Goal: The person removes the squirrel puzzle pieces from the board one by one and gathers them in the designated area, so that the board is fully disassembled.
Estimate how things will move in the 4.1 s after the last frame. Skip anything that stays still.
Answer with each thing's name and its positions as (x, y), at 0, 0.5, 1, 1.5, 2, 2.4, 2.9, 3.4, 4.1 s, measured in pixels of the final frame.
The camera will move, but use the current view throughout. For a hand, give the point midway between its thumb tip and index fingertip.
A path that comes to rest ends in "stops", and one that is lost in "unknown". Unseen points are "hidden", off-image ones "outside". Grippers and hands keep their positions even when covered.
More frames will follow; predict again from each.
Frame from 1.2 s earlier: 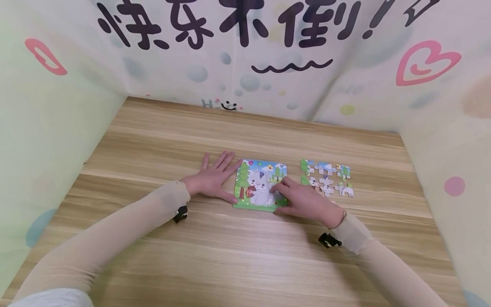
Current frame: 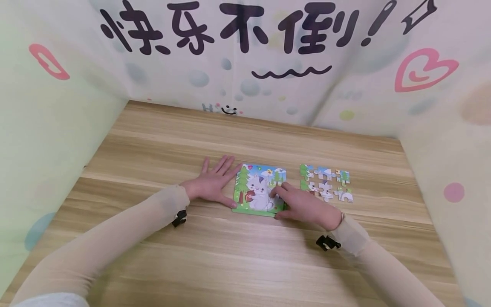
green and white corner puzzle piece: (278, 203) (293, 207) (325, 210) (347, 213) stops
left hand: (238, 184) (239, 184) (239, 184) (239, 183) (239, 184) (239, 183) (239, 183) (240, 181) (212, 156)
right hand: (273, 209) (290, 210) (320, 210) (343, 213) (345, 214) (348, 214) (348, 215) (348, 216) (348, 186)

